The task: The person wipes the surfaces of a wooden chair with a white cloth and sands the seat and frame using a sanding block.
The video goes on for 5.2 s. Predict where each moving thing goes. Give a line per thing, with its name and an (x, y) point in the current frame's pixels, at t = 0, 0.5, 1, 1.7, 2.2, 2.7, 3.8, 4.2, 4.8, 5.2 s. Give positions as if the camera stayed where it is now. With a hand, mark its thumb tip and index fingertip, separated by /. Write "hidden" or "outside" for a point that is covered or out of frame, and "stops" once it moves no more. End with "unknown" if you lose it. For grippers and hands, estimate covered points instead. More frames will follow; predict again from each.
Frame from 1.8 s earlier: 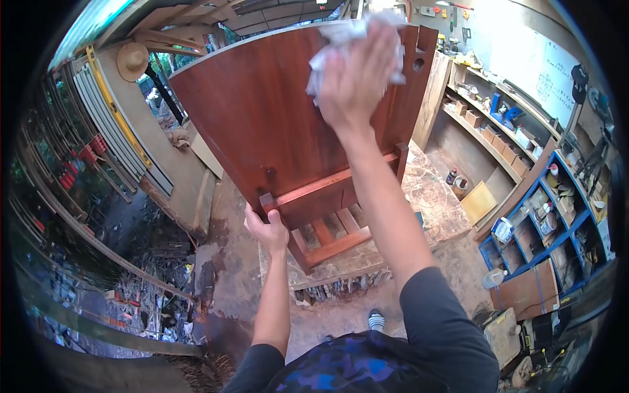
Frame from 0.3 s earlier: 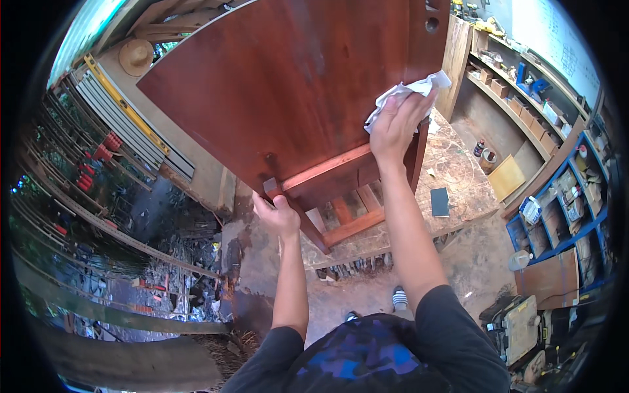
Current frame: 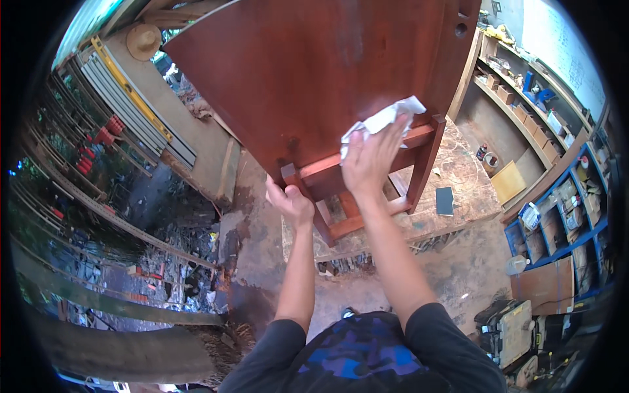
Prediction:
reddish wooden chair: (339, 128) (334, 129) (324, 98) (325, 143) (333, 128) (349, 124) (347, 124) (347, 124) (347, 124) (355, 114)
white cloth: (381, 120) (395, 84) (304, 134) (182, 81) (206, 23) (434, 18) (236, 137) (261, 148) outside outside
left hand: (292, 185)/(275, 165) (295, 181)/(272, 166) (295, 180)/(273, 166) (274, 189)/(270, 168) (259, 184)/(286, 163) (266, 179)/(287, 165) (303, 332)/(303, 332) (293, 259)/(282, 248) (184, 51)/(158, 28) outside
right hand: (354, 133)/(395, 113) (386, 113)/(386, 95) (323, 169)/(301, 157) (226, 103)/(194, 91) (244, 59)/(205, 47) (417, 37)/(434, 7) (254, 154)/(246, 147) (276, 173)/(274, 162) outside outside

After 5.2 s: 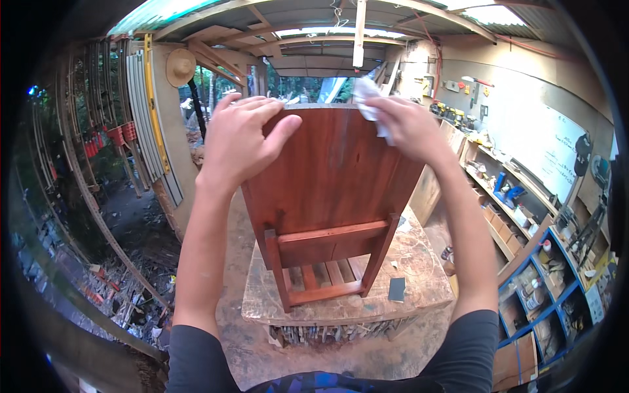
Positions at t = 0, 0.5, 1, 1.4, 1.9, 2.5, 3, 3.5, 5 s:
reddish wooden chair: (329, 206) (344, 217) (339, 221) (325, 214) (325, 214) (332, 208) (330, 205) (325, 206) (322, 207)
white cloth: (371, 101) (458, 126) (423, 287) stops
dark sanding block: (396, 289) (396, 289) (396, 289) (410, 278) (423, 250) (344, 112) (405, 114) (380, 112) (384, 113)
left hand: (293, 119)/(278, 105) (414, 146)/(402, 117) (412, 146)/(408, 129) (412, 250)/(417, 226) (398, 243)/(397, 239) (248, 195)/(252, 186) (254, 194)/(257, 186) (246, 196)/(250, 186) (241, 198)/(245, 188)
right hand: (378, 115)/(369, 104) (460, 142)/(456, 128) (407, 287)/(411, 283) (417, 278)/(405, 275) (429, 264)/(419, 241) (360, 123)/(335, 102) (420, 127)/(394, 102) (394, 123)/(370, 102) (388, 125)/(363, 105)

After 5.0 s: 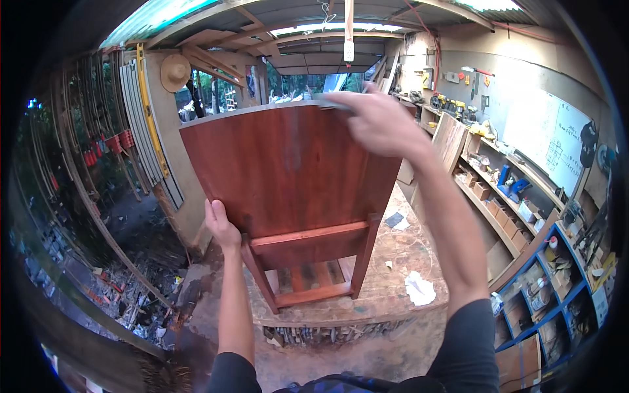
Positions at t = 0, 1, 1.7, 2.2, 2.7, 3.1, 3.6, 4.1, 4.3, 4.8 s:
white cloth: (420, 288) (420, 288) (441, 108) (312, 108) (315, 108) (409, 109) (289, 223) (282, 218) (334, 207) (399, 173)
dark sanding block: (334, 103) (390, 277) (386, 287) stops
left hand: (213, 200)/(219, 191) (206, 198)/(213, 188) (212, 202)/(217, 192) (224, 198)/(227, 187) (223, 200)/(225, 189) (311, 172)/(299, 129) (310, 304)/(308, 292) (265, 257)/(249, 231) (266, 226)/(262, 197) (302, 194)/(279, 169)
right hand: (349, 117)/(322, 97) (399, 279)/(400, 263) (446, 125)/(440, 119) (331, 88)/(330, 80) (350, 104)/(347, 95) (430, 130)/(430, 113) (299, 243)/(279, 235) (293, 236)/(272, 232) (345, 223)/(327, 221) (399, 187)/(393, 177)

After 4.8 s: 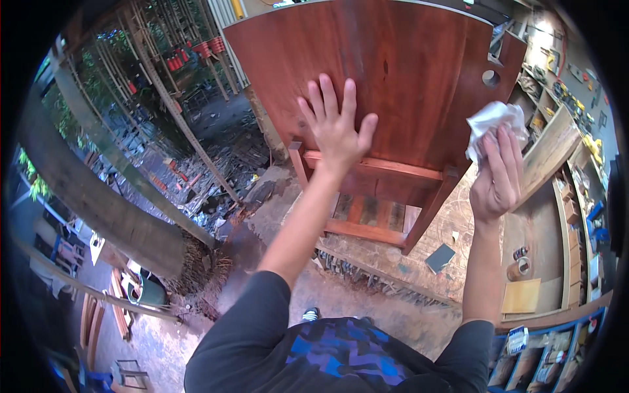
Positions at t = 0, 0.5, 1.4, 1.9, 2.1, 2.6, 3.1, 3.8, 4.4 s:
reddish wooden chair: (383, 133) (383, 133) (383, 133) (383, 133) (383, 133) (383, 133) (397, 141) (377, 123) (366, 116)
white cloth: (494, 128) (487, 202) (480, 252) (486, 237) (475, 271) (486, 256) (475, 273) stops
left hand: (373, 116)/(347, 80) (421, 178)/(425, 142) (383, 175)/(391, 145) (444, 190)/(469, 167) (431, 189)/(456, 164) (391, 80)/(368, 28) (380, 185)/(349, 171) (280, 92)/(290, 92) (330, 215)/(330, 210)
right hand: (492, 150)/(486, 133) (492, 209)/(491, 197) (480, 259)/(481, 251) (486, 245)/(485, 236) (476, 276)/(477, 268) (487, 262)/(487, 253) (454, 186)/(443, 176) (378, 212)/(375, 181) (384, 117)/(386, 104)

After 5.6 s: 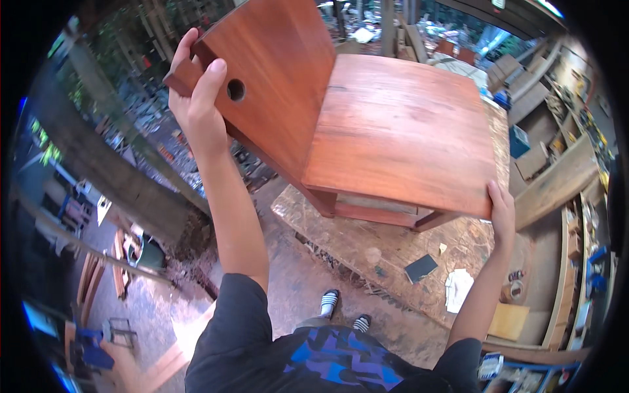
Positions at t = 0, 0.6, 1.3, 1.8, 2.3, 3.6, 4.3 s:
reddish wooden chair: (349, 133) (338, 171) (316, 173) (326, 174) (319, 160) (306, 172) (306, 178)
white cloth: (458, 290) (463, 284) (373, 296) (300, 316) (306, 213) (340, 67) outside
left hand: (222, 59)/(197, 34) (159, 195)/(122, 141) (163, 204)/(122, 149) (164, 190)/(124, 139) (175, 189)/(131, 138) (160, 234)/(118, 169) (167, 276)/(120, 204)
right hand: (492, 182)/(484, 183) (455, 293)/(458, 292) (389, 245)/(399, 180) (291, 273)/(275, 230) (314, 229)/(304, 205) (329, 64)/(333, 53) (255, 1)/outside

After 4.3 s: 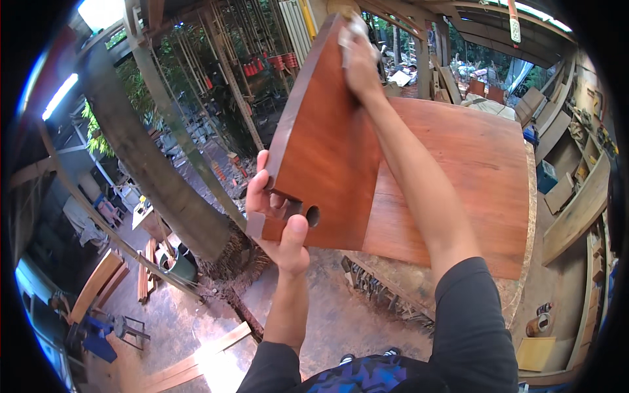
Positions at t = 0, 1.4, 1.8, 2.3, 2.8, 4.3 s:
reddish wooden chair: (388, 177) (406, 197) (412, 194) (422, 182) (413, 184) (405, 193)
white cloth: (354, 41) (358, 238) (495, 301) (489, 304) (482, 308) (482, 308)
dark sanding block: (454, 290) (454, 290) (454, 290) (454, 290) (454, 290) (427, 294)
left hand: (298, 219)/(256, 165) (268, 142)/(286, 112) (274, 112)/(296, 91) (256, 146)/(278, 109) (248, 155)/(270, 115) (265, 131)/(290, 99)
right hand: (341, 50)/(341, 43) (360, 259)/(364, 238) (490, 308)/(497, 301) (441, 189)/(454, 164) (490, 164)/(495, 146) (452, 295)/(436, 280)

